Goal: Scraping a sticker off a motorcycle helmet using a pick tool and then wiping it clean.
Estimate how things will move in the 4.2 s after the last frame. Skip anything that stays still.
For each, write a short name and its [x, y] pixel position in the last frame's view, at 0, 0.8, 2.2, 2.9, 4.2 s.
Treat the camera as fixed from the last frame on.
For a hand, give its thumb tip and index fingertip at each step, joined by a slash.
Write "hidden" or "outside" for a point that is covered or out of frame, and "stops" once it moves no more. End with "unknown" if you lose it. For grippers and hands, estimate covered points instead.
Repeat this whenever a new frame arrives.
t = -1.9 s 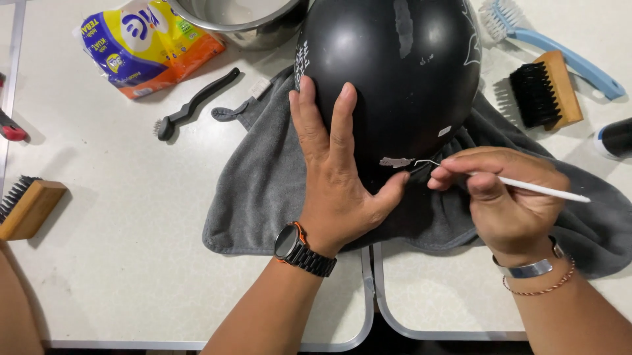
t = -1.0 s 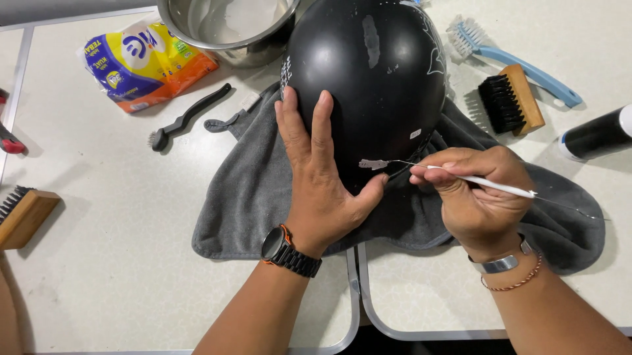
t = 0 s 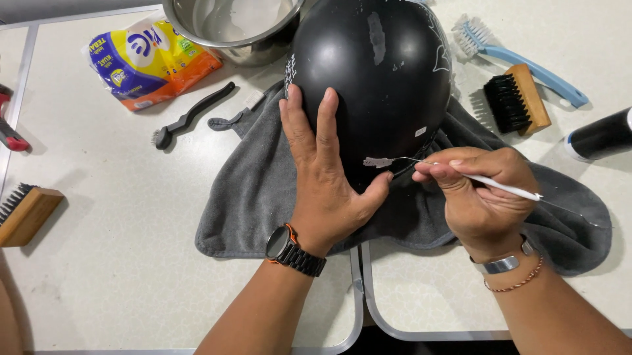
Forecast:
black motorcycle helmet: [371, 81] [373, 84] [371, 102] [371, 101] [375, 123]
white double-ended pick tool: [494, 183] [500, 189] [479, 183] [480, 182] [479, 188]
right hand: [431, 165]/[450, 170] [432, 164]/[458, 172] [412, 164]/[423, 186] [413, 166]/[431, 178] [410, 171]/[426, 186]

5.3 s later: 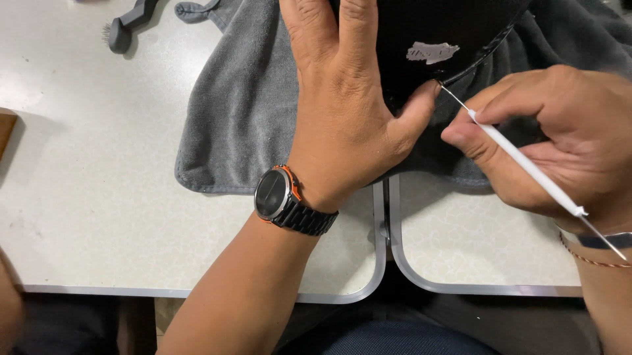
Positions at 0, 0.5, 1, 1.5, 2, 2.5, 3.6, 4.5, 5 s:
black motorcycle helmet: [430, 22] [428, 3] outside outside outside [425, 6] [433, 27] outside outside
white double-ended pick tool: [526, 164] [597, 102] [606, 76] [611, 72] [613, 71] [610, 68] [577, 108] [575, 125] [428, 209]
left hand: [436, 85]/outside [436, 81]/outside [435, 78]/outside [434, 78]/outside [435, 77]/outside [435, 79]/outside [411, 112]/outside [408, 157]/[441, 162] [343, 209]/[350, 212]
right hand: [442, 120]/[474, 122] [488, 63]/[497, 95] [487, 55]/[523, 70] [480, 55]/[522, 71] [477, 55]/[520, 71] [485, 49]/[523, 70] [459, 68]/[475, 100] [478, 144]/[483, 128] [472, 203]/[475, 188]

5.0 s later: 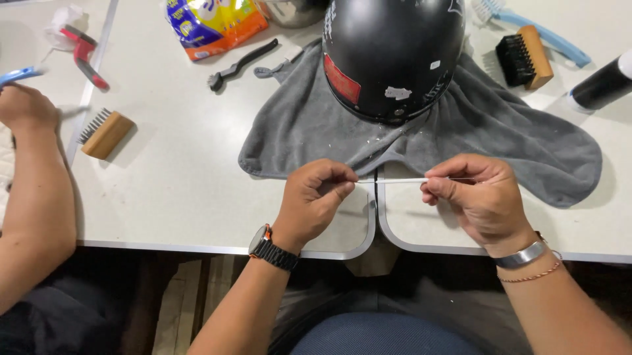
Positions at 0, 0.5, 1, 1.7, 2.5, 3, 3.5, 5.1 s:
black motorcycle helmet: [393, 47] [393, 47] [393, 47] [393, 47] [381, 42] [392, 64] [418, 40] [401, 47]
white double-ended pick tool: [400, 180] [396, 173] [309, 180] [231, 117] [240, 122] stops
gray towel: [410, 140] [410, 140] [410, 140] [410, 140] [404, 135] [410, 154] [391, 182] hidden
left hand: [349, 184]/[353, 184] [335, 174]/[337, 173] [266, 187]/[269, 185] [197, 141]/[206, 141] [360, 153]/[374, 140] [354, 194]/[363, 184] [352, 258]/[376, 249] [109, 134]/[92, 99]
right hand: [429, 184]/[430, 175] [439, 173]/[439, 166] [463, 189]/[453, 182] [466, 103]/[470, 73] [455, 55]/[449, 55] [467, 40]/[440, 43] [489, 36]/[471, 29] unknown

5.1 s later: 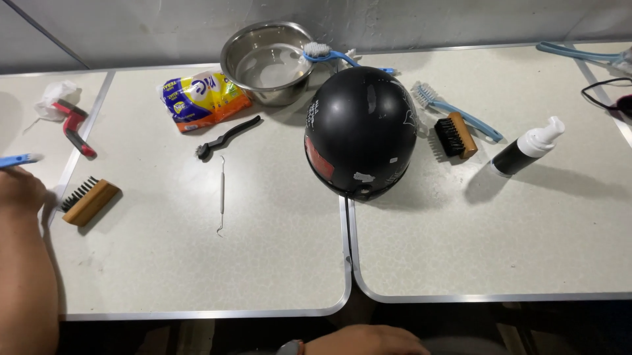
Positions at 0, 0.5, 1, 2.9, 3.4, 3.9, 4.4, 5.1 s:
white double-ended pick tool: [222, 194] [222, 194] [222, 194] [222, 194] [226, 178] [229, 162] [295, 183] [292, 191]
gray towel: hidden hidden outside outside [380, 244] [380, 244] [380, 244] [375, 246]
left hand: [85, 201]/[70, 168] [320, 347]/[331, 318] [320, 335]/[319, 319] [28, 205]/[14, 206] [261, 195]/[258, 176] [215, 186]/[222, 180] [317, 190]/[297, 160] [307, 212]/[297, 191]

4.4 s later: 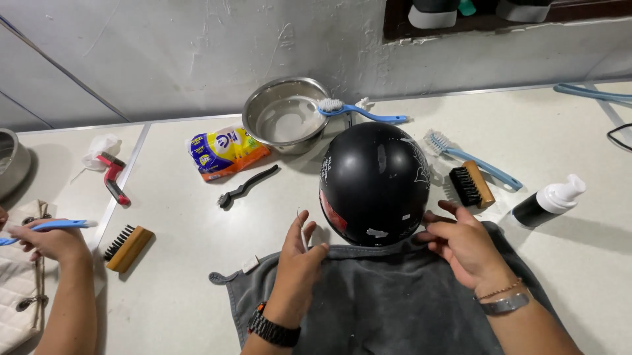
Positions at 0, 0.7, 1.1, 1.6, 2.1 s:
black motorcycle helmet: [374, 182] [374, 178] [364, 194] stops
white double-ended pick tool: [303, 237] [301, 243] [293, 217] [240, 230] [384, 299]
left hand: [324, 245]/[305, 212] [315, 265]/[306, 242] [306, 230]/[298, 216] [240, 224]/[253, 206] [392, 304]/[403, 307]
right hand: [430, 227]/[437, 203] [433, 190]/[419, 182] [427, 198]/[403, 194] [422, 224]/[431, 198] [381, 333]/[372, 310]

